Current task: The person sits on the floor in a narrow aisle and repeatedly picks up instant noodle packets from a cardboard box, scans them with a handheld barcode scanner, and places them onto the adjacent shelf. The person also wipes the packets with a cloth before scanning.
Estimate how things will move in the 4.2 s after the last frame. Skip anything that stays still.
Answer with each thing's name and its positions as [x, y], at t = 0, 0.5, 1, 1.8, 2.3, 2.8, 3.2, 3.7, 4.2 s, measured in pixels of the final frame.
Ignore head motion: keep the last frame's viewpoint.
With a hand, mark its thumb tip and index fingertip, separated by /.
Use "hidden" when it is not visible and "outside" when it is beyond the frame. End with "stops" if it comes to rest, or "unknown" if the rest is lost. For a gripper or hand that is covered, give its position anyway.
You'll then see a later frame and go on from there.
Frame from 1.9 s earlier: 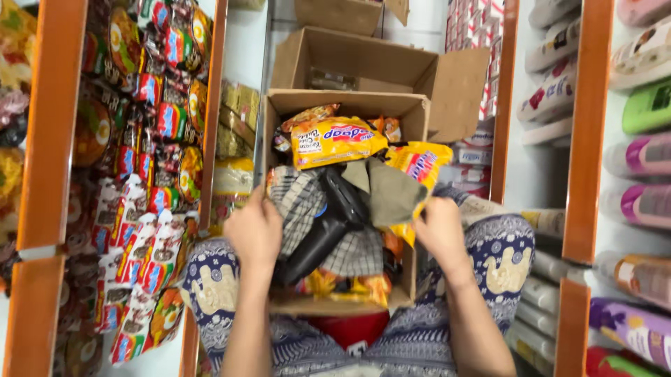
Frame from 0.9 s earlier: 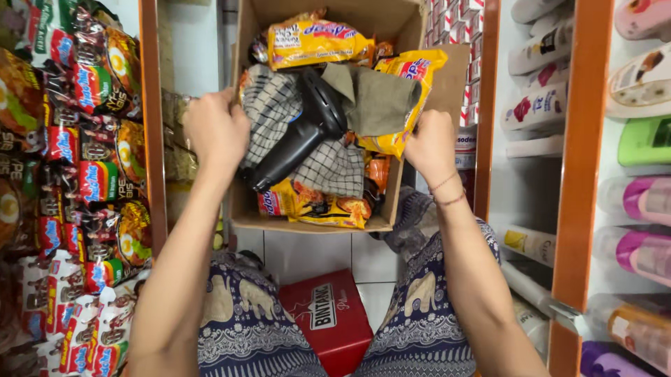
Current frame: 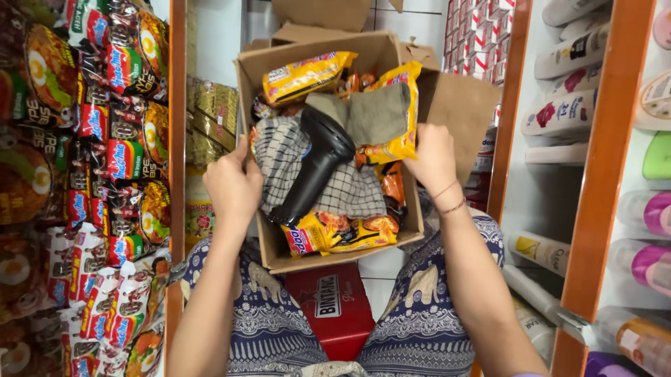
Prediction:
cardboard box of noodle packets: [331, 152] [332, 183] [359, 130] [371, 77] [376, 79] [368, 99] [358, 130] [356, 128] [340, 143]
cardboard box with open flap: [456, 110] [456, 110] [456, 110] [456, 110] [275, 84] [281, 127] [270, 156] [221, 110] [221, 110]
left hand: [249, 160]/[245, 137] [263, 202]/[253, 177] [271, 144]/[274, 112] [291, 60]/[292, 35] [274, 132]/[256, 120] [271, 166]/[272, 164] [281, 190]/[279, 195] [276, 137]/[276, 150] [264, 177]/[266, 174]
right hand: [396, 140]/[409, 139] [408, 171]/[406, 160] [454, 119]/[452, 111] [458, 76]/[458, 79] [455, 76]/[462, 67] [445, 84]/[454, 79] [429, 96]/[435, 88] [431, 102]/[435, 93] [423, 114]/[427, 104]

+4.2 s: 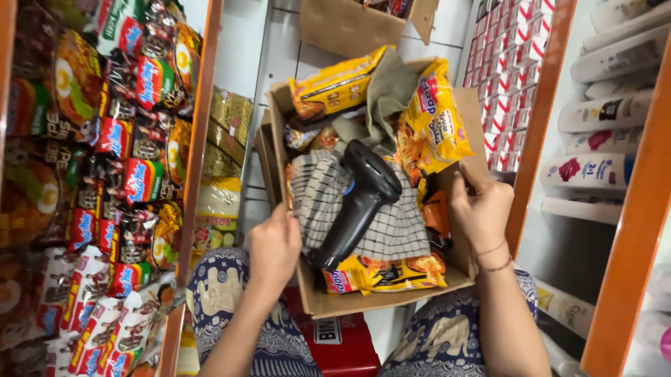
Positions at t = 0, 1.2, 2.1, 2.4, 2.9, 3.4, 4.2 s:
cardboard box of noodle packets: [372, 191] [343, 176] [335, 174] [326, 165] [343, 190] [330, 246] [334, 249]
cardboard box with open flap: [267, 157] [267, 157] [452, 188] [451, 186] [452, 212] [422, 223] [243, 322]
left hand: [290, 214]/[290, 210] [276, 241]/[251, 201] [248, 235]/[239, 188] [246, 226]/[234, 179] [248, 240]/[243, 190] [269, 280]/[261, 246] [261, 293]/[256, 285]
right hand: [458, 175]/[463, 165] [426, 175]/[427, 171] [425, 229]/[421, 217] [414, 220]/[413, 226] [393, 236]/[395, 240] [401, 244]/[402, 252] [395, 222]/[405, 218]

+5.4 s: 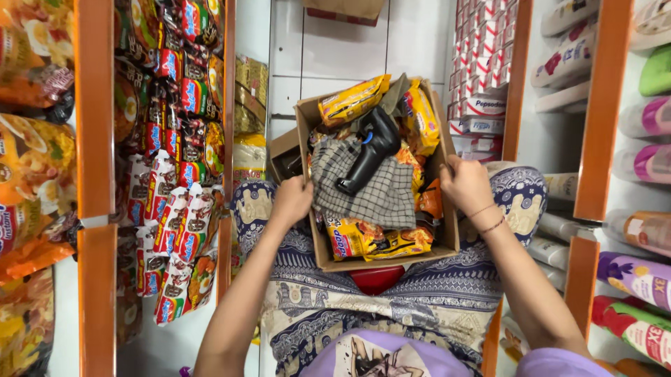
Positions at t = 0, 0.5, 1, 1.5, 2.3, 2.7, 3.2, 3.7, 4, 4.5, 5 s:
cardboard box of noodle packets: [375, 178] [373, 166] [364, 175] [367, 171] [365, 146] [363, 151] [367, 169] stops
black barcode scanner: [372, 150] [372, 150] [372, 150] [372, 150] [372, 150] [375, 121] [338, 161] [303, 245] [292, 304] outside outside
yellow noodle packet: [354, 101] [354, 101] [354, 101] [354, 101] [354, 101] [354, 101] [354, 101] [346, 123] [381, 278] outside outside
left hand: [312, 181]/[308, 184] [306, 187]/[302, 195] [302, 194]/[296, 198] [314, 215]/[294, 189] [297, 175]/[283, 149] [362, 147]/[355, 118] [341, 185]/[314, 144] [315, 257]/[307, 221] [330, 310]/[306, 267] outside/[348, 339] outside/[356, 368]
right hand: [442, 167]/[450, 174] [447, 161]/[455, 172] [432, 157]/[441, 166] [437, 173]/[445, 167] [430, 163]/[438, 160] [423, 169]/[445, 142] [391, 126]/[389, 93] [357, 108]/[350, 83] [398, 180]/[413, 149] [420, 310]/[401, 295] [446, 350]/[416, 339]

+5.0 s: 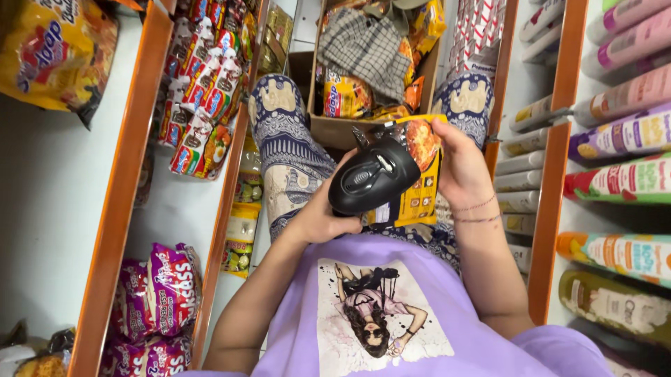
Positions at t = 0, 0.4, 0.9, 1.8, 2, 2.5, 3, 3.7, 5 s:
black barcode scanner: [372, 180] [336, 177] [322, 167] [379, 195] [370, 188] [351, 180] [245, 174] [179, 164] [177, 146]
yellow noodle packet: [412, 173] [404, 176] [385, 135] [395, 76] [382, 71] [316, 78] [134, 44] [98, 26] [84, 36]
left hand: [357, 227]/[360, 151] [346, 229]/[348, 182] [348, 207]/[336, 171] [374, 236]/[374, 187] [369, 227]/[365, 179] [362, 221]/[352, 155] [283, 169]/[232, 130] [213, 155]/[189, 120] [209, 152]/[140, 119]
right hand: [437, 120]/[412, 120] [455, 121]/[413, 119] [398, 161]/[387, 142] [417, 118]/[406, 105] [407, 112]/[400, 95] [361, 137]/[348, 119] [273, 104]/[250, 112] [165, 99]/outside [106, 92]/outside

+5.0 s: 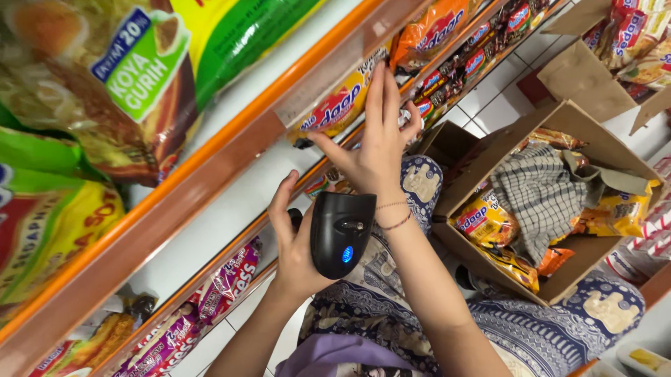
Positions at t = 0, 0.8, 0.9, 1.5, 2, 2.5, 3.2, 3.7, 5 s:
black barcode scanner: [342, 232] [349, 234] [358, 233] [452, 250] [464, 257] [493, 230] [523, 230] [474, 217] [474, 217]
olive green cloth: [608, 182] [608, 182] [608, 182] [608, 182] [608, 182] [608, 182] [608, 182] [605, 170] [590, 277]
yellow noodle packet: [338, 103] [325, 89] stops
yellow noodle packet: [486, 220] [486, 220] [486, 220] [475, 207] [490, 209] [550, 267] [583, 295] [550, 287] [529, 322]
left hand: [356, 243]/[327, 189] [364, 247]/[340, 212] [367, 248]/[344, 216] [432, 271]/[427, 249] [436, 277]/[431, 255] [444, 250]/[446, 225] [477, 232]/[471, 215] [558, 189]/[563, 153] [546, 284]/[578, 254]
right hand: [310, 138]/[383, 67] [316, 139]/[394, 73] [323, 140]/[398, 77] [455, 212]/[497, 210] [466, 205]/[526, 202] [572, 286]/[535, 247] [593, 306]/[574, 269] [557, 313]/[542, 283] [557, 336]/[525, 288]

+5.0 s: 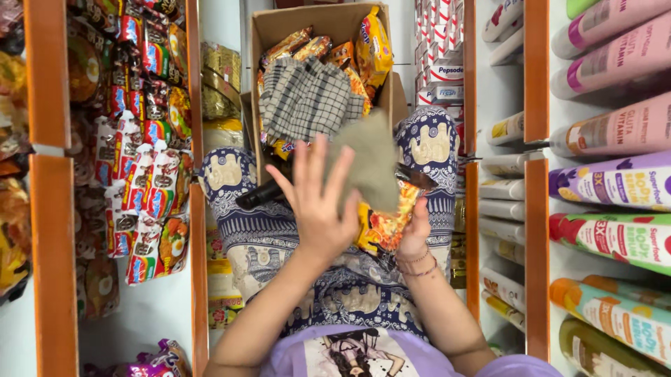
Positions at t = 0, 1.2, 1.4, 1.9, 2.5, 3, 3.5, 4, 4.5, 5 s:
olive green cloth: [365, 162] [328, 154] [311, 151] [370, 184] [293, 180] stops
checkered cloth: [309, 99] [309, 99] [309, 99] [309, 99] [318, 101] [367, 112] [352, 152] [330, 159] [295, 201] [335, 225]
yellow noodle packet: [390, 215] [332, 217] [337, 208] [431, 167] [427, 151] [416, 168] [391, 208] [383, 205] [399, 180] [362, 162]
left hand: [355, 190]/[348, 149] [307, 191]/[329, 170] [311, 186]/[311, 147] [359, 230]/[383, 219] [343, 117]/[308, 74] [348, 164]/[354, 121] [366, 183]/[346, 145] [345, 189]/[329, 159] [300, 221]/[291, 190] [362, 280]/[349, 245]
right hand: [424, 199]/[383, 180] [362, 196]/[374, 177] [371, 222]/[361, 172] [477, 168]/[413, 132] [474, 145]/[416, 120] [453, 158]/[421, 136] [418, 200]/[379, 177] [415, 186]/[379, 173] [449, 192]/[390, 136] [375, 191]/[375, 157]

